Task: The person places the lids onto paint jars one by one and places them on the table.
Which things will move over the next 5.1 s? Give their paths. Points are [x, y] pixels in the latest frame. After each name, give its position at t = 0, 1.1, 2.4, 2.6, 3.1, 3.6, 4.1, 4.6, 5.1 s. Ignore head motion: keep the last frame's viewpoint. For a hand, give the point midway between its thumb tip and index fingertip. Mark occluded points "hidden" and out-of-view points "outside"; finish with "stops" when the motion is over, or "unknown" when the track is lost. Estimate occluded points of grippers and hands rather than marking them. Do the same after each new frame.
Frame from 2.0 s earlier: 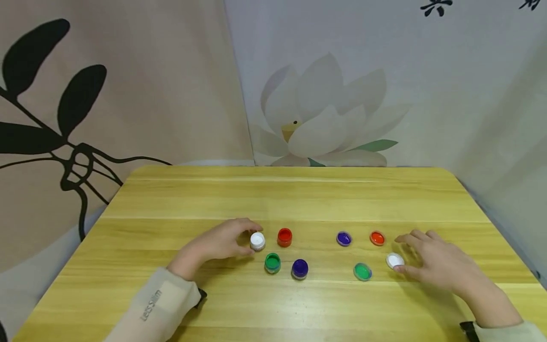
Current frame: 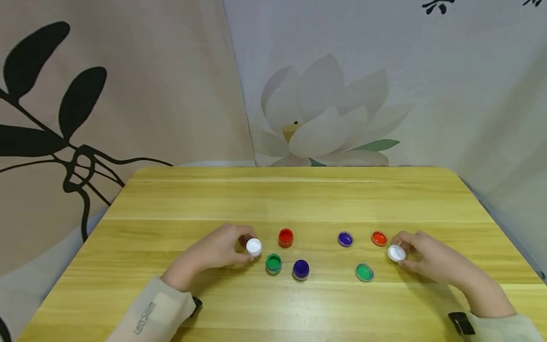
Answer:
white paint jar: [254, 248] [263, 254] [294, 256] [298, 260] [301, 261] [300, 261] [302, 262] [301, 262] [304, 269]
white jar lid: [397, 253] [370, 246] [320, 248] [317, 251] [315, 254] [306, 254] [304, 256] [303, 256] [305, 263]
left hand: [251, 253] [260, 259] [290, 262] [293, 265] [298, 267] [298, 265] [298, 266] [298, 266] [300, 272]
right hand: [386, 258] [361, 250] [313, 252] [310, 255] [306, 256] [299, 254] [295, 258] [294, 261] [296, 266]

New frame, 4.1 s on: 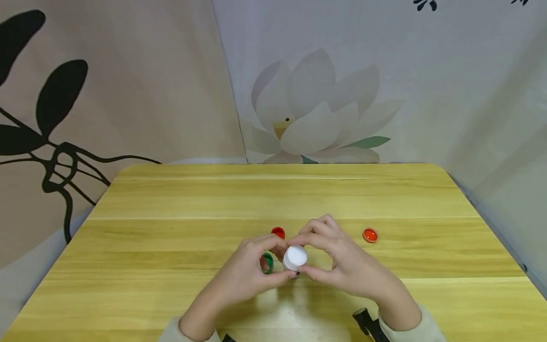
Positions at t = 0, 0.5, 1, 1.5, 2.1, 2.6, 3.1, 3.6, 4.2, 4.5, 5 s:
right hand: [287, 258] [287, 261] [288, 266] [289, 270] [293, 261] [292, 264] [291, 258] [293, 262] [287, 249] [289, 252] [289, 256]

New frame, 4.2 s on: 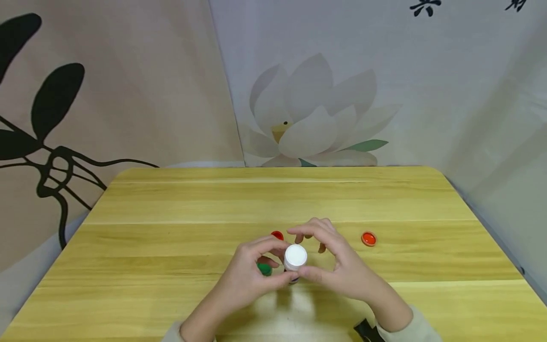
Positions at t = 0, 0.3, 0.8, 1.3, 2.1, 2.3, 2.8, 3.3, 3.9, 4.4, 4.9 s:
white paint jar: [294, 261] [295, 263] [296, 263] [293, 263] [292, 249] [292, 247] [293, 245] [293, 235] [291, 249] [293, 239] [288, 244]
white jar lid: [296, 255] [296, 256] [297, 256] [294, 256] [293, 244] [293, 241] [294, 238] [294, 229] [291, 243] [294, 234] [289, 239]
left hand: [292, 262] [293, 262] [294, 264] [292, 263] [291, 250] [290, 248] [290, 244] [290, 235] [288, 247] [289, 239] [285, 243]
right hand: [286, 254] [288, 257] [288, 260] [293, 253] [289, 247] [289, 240] [290, 239] [290, 231] [284, 241] [284, 236] [283, 236]

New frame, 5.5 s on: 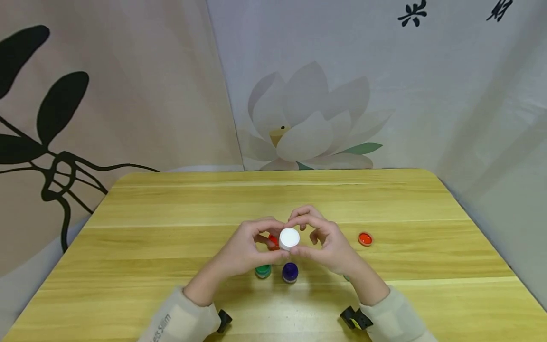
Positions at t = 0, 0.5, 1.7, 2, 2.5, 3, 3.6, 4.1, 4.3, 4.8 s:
white paint jar: [289, 242] [289, 234] [291, 237] [291, 247] [292, 247] [291, 242] [294, 267] [293, 251] [291, 243] [293, 253]
white jar lid: [290, 237] [290, 228] [292, 232] [292, 240] [294, 241] [291, 237] [295, 261] [294, 246] [292, 238] [293, 246]
left hand: [286, 243] [285, 234] [288, 238] [288, 245] [290, 246] [289, 243] [288, 268] [289, 250] [288, 244] [288, 252]
right hand: [282, 239] [283, 228] [284, 233] [289, 237] [286, 244] [284, 240] [288, 261] [286, 247] [285, 240] [287, 243]

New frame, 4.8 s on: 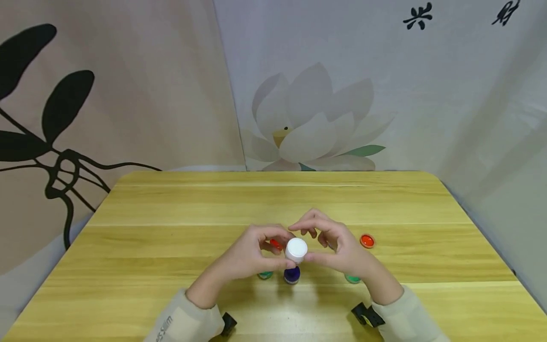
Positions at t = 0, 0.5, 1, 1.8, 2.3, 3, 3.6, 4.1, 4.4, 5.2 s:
white paint jar: [296, 254] [294, 248] [294, 242] [295, 240] [294, 238] [289, 239] [264, 241] [234, 233] [229, 228] [232, 220]
white jar lid: [297, 247] [295, 242] [295, 236] [297, 235] [295, 232] [290, 234] [263, 236] [232, 228] [227, 224] [231, 216]
left hand: [291, 253] [291, 248] [291, 242] [291, 241] [291, 237] [287, 240] [260, 241] [231, 234] [225, 229] [227, 221]
right hand: [290, 244] [289, 246] [288, 239] [287, 238] [286, 235] [287, 235] [306, 234] [330, 243] [342, 248] [347, 267]

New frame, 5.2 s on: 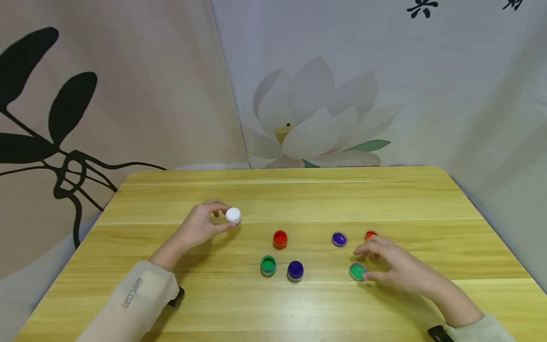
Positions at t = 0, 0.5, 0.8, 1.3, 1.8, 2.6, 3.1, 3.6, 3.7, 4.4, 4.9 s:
green jar lid: [357, 272] [357, 272] [357, 272] [359, 274] [361, 273] [348, 266] [338, 258] [328, 254] [326, 253] [312, 251] [308, 256]
left hand: [230, 219] [235, 223] [234, 225] [234, 225] [223, 226] [242, 245] [263, 262] [269, 266] [268, 267] [268, 275] [269, 273]
right hand: [351, 265] [349, 271] [349, 274] [349, 277] [350, 276] [337, 268] [330, 263] [320, 258] [318, 257] [306, 255] [300, 258]

